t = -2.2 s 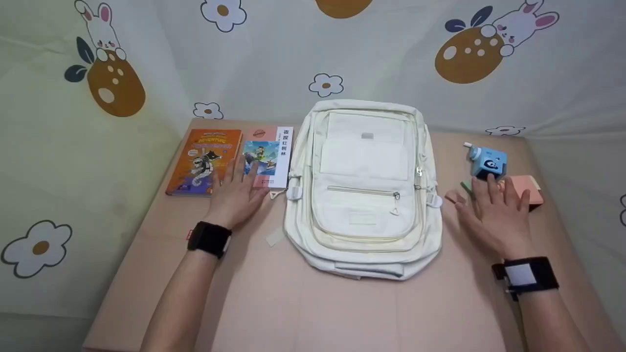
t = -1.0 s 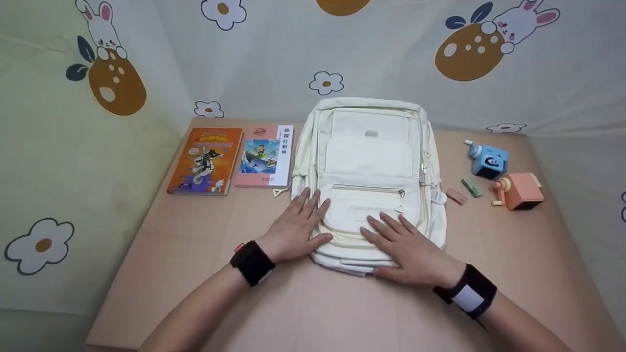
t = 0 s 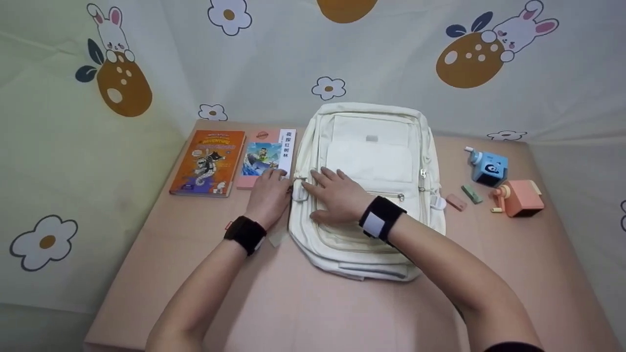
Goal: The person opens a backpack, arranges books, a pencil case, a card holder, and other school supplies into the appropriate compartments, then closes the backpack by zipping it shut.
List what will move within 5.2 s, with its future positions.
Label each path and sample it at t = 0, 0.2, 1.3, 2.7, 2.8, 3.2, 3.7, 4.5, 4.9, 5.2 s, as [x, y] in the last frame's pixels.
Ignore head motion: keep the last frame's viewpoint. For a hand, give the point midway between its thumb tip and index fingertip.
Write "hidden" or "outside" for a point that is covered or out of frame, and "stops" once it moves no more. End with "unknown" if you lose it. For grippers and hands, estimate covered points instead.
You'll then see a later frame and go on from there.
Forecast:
left hand: [286, 191] [283, 190] [286, 202] [281, 219] [281, 222] [279, 230] [277, 229] [279, 231] [282, 239] [286, 244]
right hand: [303, 203] [304, 204] [306, 203] [318, 236] [318, 235] [318, 236] [328, 245] [343, 242] stops

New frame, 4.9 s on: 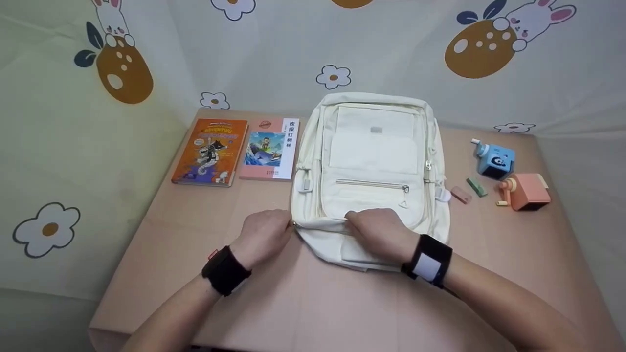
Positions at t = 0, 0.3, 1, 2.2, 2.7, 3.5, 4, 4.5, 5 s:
left hand: [285, 230] [288, 235] [289, 232] [299, 243] [308, 247] stops
right hand: [346, 232] [346, 232] [350, 237] [367, 238] [366, 238] [374, 241] [387, 240] stops

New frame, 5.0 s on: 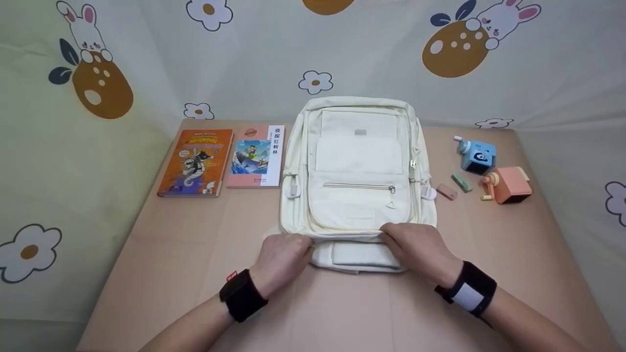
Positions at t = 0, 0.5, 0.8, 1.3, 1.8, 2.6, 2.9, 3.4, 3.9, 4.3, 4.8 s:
left hand: [303, 254] [305, 255] [311, 254] [321, 248] [314, 250] [323, 254] [333, 253] [346, 253] [345, 252] [349, 252] [375, 256]
right hand: [378, 241] [377, 239] [377, 239] [377, 241] [390, 243] [393, 237] [391, 237] [391, 237] [394, 237] [409, 239] [407, 239]

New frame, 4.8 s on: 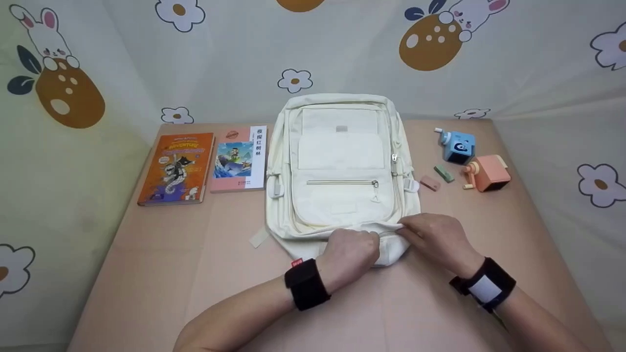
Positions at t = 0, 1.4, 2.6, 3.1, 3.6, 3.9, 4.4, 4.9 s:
left hand: [363, 252] [384, 251] [372, 242] [359, 242] [359, 242] [359, 241] [375, 243] [381, 247]
right hand: [394, 232] [402, 232] [399, 246] [403, 247] [409, 244] [425, 236] [418, 238] [420, 238]

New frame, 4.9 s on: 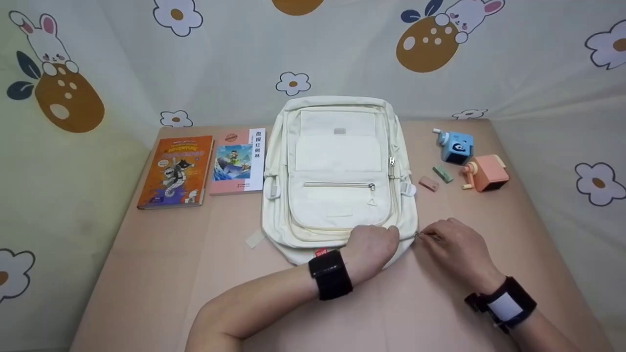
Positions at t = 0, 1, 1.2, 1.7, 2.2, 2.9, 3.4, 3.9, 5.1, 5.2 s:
left hand: [381, 248] [382, 247] [382, 248] [380, 248] [379, 249] [340, 243] [315, 240] [314, 233] [313, 185] [313, 184]
right hand: [419, 239] [422, 225] [419, 216] [413, 188] [411, 181] [400, 222] [387, 239] [381, 238] [386, 184] [389, 179]

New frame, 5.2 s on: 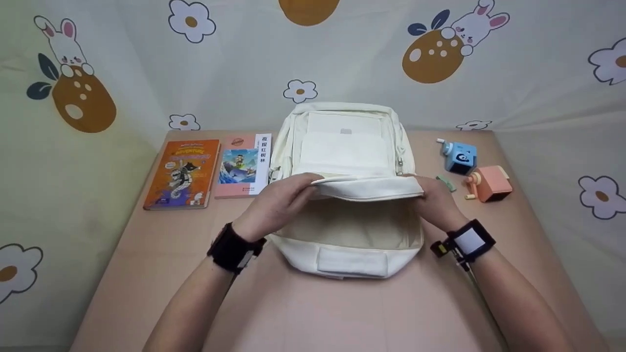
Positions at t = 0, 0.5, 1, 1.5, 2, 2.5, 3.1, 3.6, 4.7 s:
pink and white book with blue cover picture: [244, 164] [244, 164] [244, 164] [244, 164] [244, 164] [243, 165] [244, 170] [243, 190] [241, 201]
left hand: [318, 190] [291, 190] [291, 175] [291, 172] [266, 165] [245, 181] [244, 188] [241, 211] [225, 217]
right hand: [393, 187] [391, 173] [394, 186] [396, 181] stops

